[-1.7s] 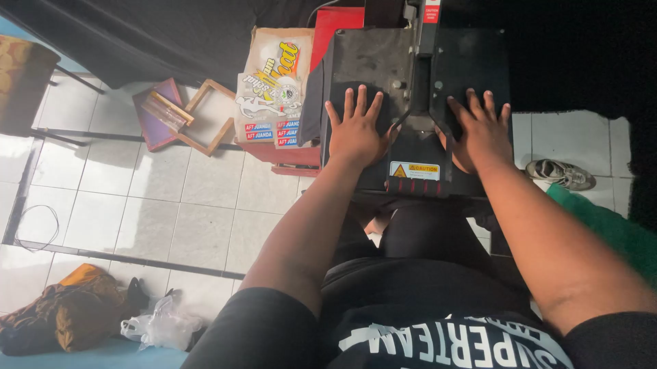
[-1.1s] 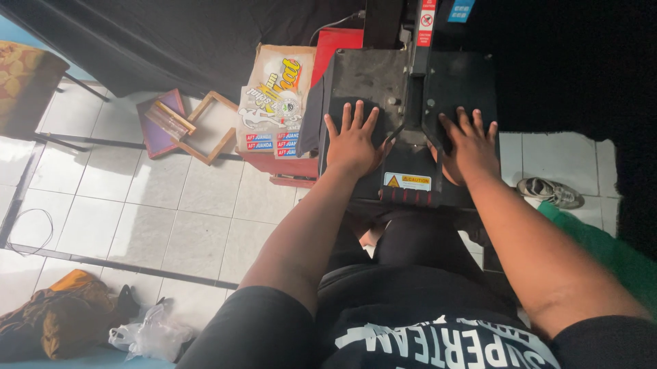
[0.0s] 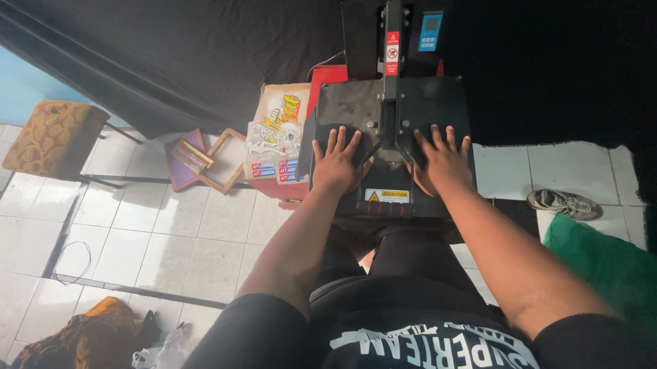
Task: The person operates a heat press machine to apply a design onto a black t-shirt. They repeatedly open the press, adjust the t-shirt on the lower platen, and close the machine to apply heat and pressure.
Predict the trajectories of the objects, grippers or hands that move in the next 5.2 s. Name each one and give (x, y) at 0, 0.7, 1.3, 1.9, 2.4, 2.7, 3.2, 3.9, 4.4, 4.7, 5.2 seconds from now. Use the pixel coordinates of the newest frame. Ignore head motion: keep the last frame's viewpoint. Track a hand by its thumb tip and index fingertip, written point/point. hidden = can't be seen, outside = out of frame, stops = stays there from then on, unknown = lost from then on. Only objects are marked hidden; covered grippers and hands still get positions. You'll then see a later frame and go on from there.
left hand: (370, 162)/(358, 132) (371, 162)/(359, 134) (365, 163)/(357, 134) (364, 163)/(354, 132) (363, 162)/(351, 137) (361, 162)/(348, 146) (353, 172)/(345, 148) (352, 171)/(344, 147) (333, 183)/(327, 179) (311, 190)/(313, 195) (309, 182)/(309, 188)
right hand: (417, 165)/(417, 131) (414, 163)/(414, 133) (416, 162)/(415, 135) (419, 164)/(415, 133) (434, 159)/(432, 136) (410, 191)/(405, 185) (391, 215)/(406, 201) (461, 203)/(461, 189) (469, 199)/(471, 202) (472, 198)/(473, 201) (477, 190)/(477, 195)

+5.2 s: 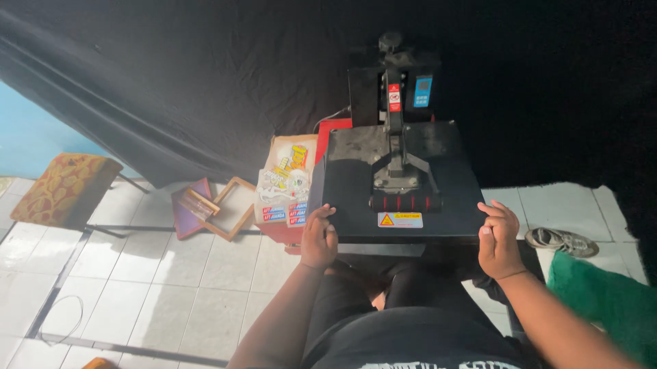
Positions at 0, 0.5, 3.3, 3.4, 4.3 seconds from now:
black heat press upper platen with handle: (398, 179) (401, 148) (411, 141) stops
left hand: (330, 224)/(331, 229) (311, 156)/(317, 159) (298, 337)/(295, 331) (298, 338)/(296, 332) (355, 255)/(347, 231)
right hand: (485, 227)/(485, 232) (509, 144)/(498, 155) unknown

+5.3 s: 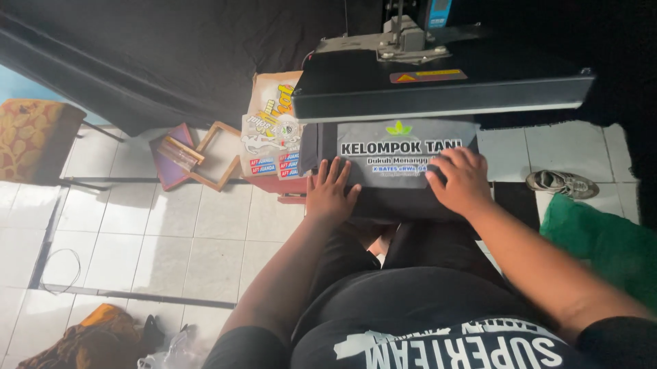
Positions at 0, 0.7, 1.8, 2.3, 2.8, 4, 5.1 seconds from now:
left hand: (361, 190)/(349, 165) (359, 180)/(345, 156) (356, 179)/(344, 157) (355, 179)/(343, 157) (355, 178)/(341, 156) (348, 209)/(332, 184) (296, 191)/(301, 193)
right hand: (432, 173)/(434, 156) (427, 179)/(431, 155) (427, 178)/(430, 155) (427, 179)/(431, 154) (426, 178)/(431, 153) (464, 191)/(473, 169) (499, 187)/(494, 188)

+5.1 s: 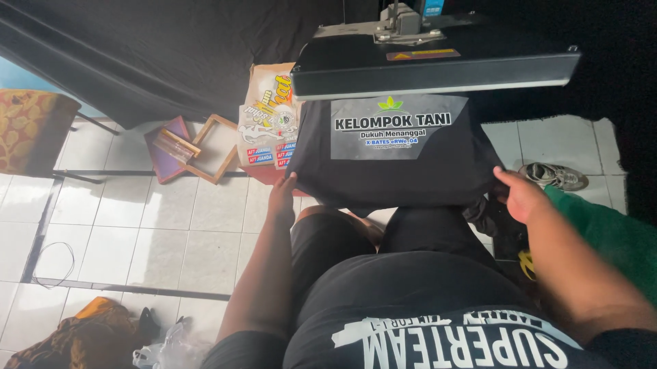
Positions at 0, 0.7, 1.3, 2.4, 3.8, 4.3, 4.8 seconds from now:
black heat press upper platen with handle: (426, 57) (426, 57) (426, 57) (414, 86) (397, 125) stops
black t-shirt with Kelompok Tani print: (392, 149) (392, 147) (392, 145) (395, 164) hidden hidden hidden
left hand: (294, 174)/(298, 177) (301, 187)/(291, 181) (324, 189)/(313, 169) (357, 81)/(353, 77) (365, 156)/(355, 137) (376, 154)/(365, 124) (375, 157)/(359, 115)
right hand: (493, 170)/(488, 172) (481, 172)/(488, 166) (475, 180)/(480, 167) (455, 78)/(458, 68) (432, 153)/(441, 132) (430, 151)/(432, 117) (433, 148)/(442, 110)

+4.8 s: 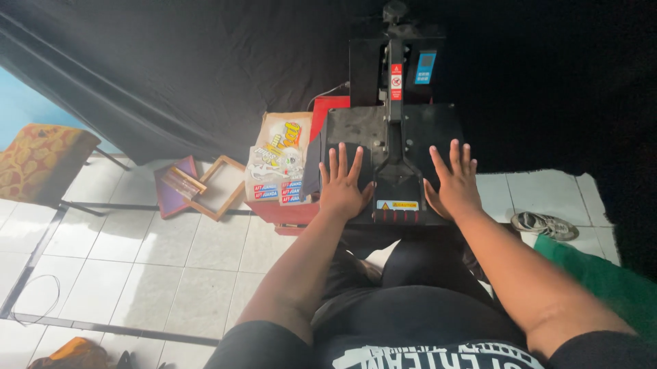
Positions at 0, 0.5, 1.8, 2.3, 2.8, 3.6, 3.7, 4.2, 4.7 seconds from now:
left hand: (373, 185)/(359, 149) (373, 184)/(365, 162) (373, 184)/(358, 149) (373, 183)/(364, 161) (372, 183)/(358, 148) (373, 183)/(364, 155) (372, 184)/(360, 148) (376, 188)/(368, 163) (371, 184)/(355, 145)
right hand: (426, 181)/(432, 148) (422, 183)/(422, 162) (426, 182)/(429, 150) (422, 183)/(421, 161) (425, 180)/(432, 147) (428, 183)/(423, 157) (427, 180)/(430, 147) (424, 185)/(420, 162) (426, 180)/(436, 144)

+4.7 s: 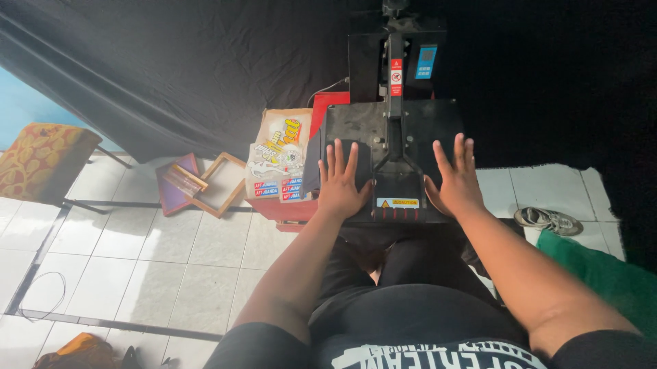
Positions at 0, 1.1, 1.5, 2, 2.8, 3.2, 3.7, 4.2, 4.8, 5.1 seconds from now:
left hand: (371, 183)/(354, 144) (377, 186)/(368, 161) (377, 186)/(367, 162) (367, 176)/(368, 158) (365, 198)/(344, 175) (368, 184)/(352, 163) (358, 189)/(342, 167) (377, 217)/(377, 187) (374, 207)/(366, 181) (377, 212)/(377, 190)
right hand: (427, 179)/(436, 142) (427, 174)/(420, 154) (430, 172)/(442, 155) (426, 179)/(436, 158) (425, 190)/(437, 168) (423, 185)/(432, 159) (436, 189)/(444, 168) (415, 211)/(409, 188) (418, 210)/(414, 190) (411, 214)/(410, 197)

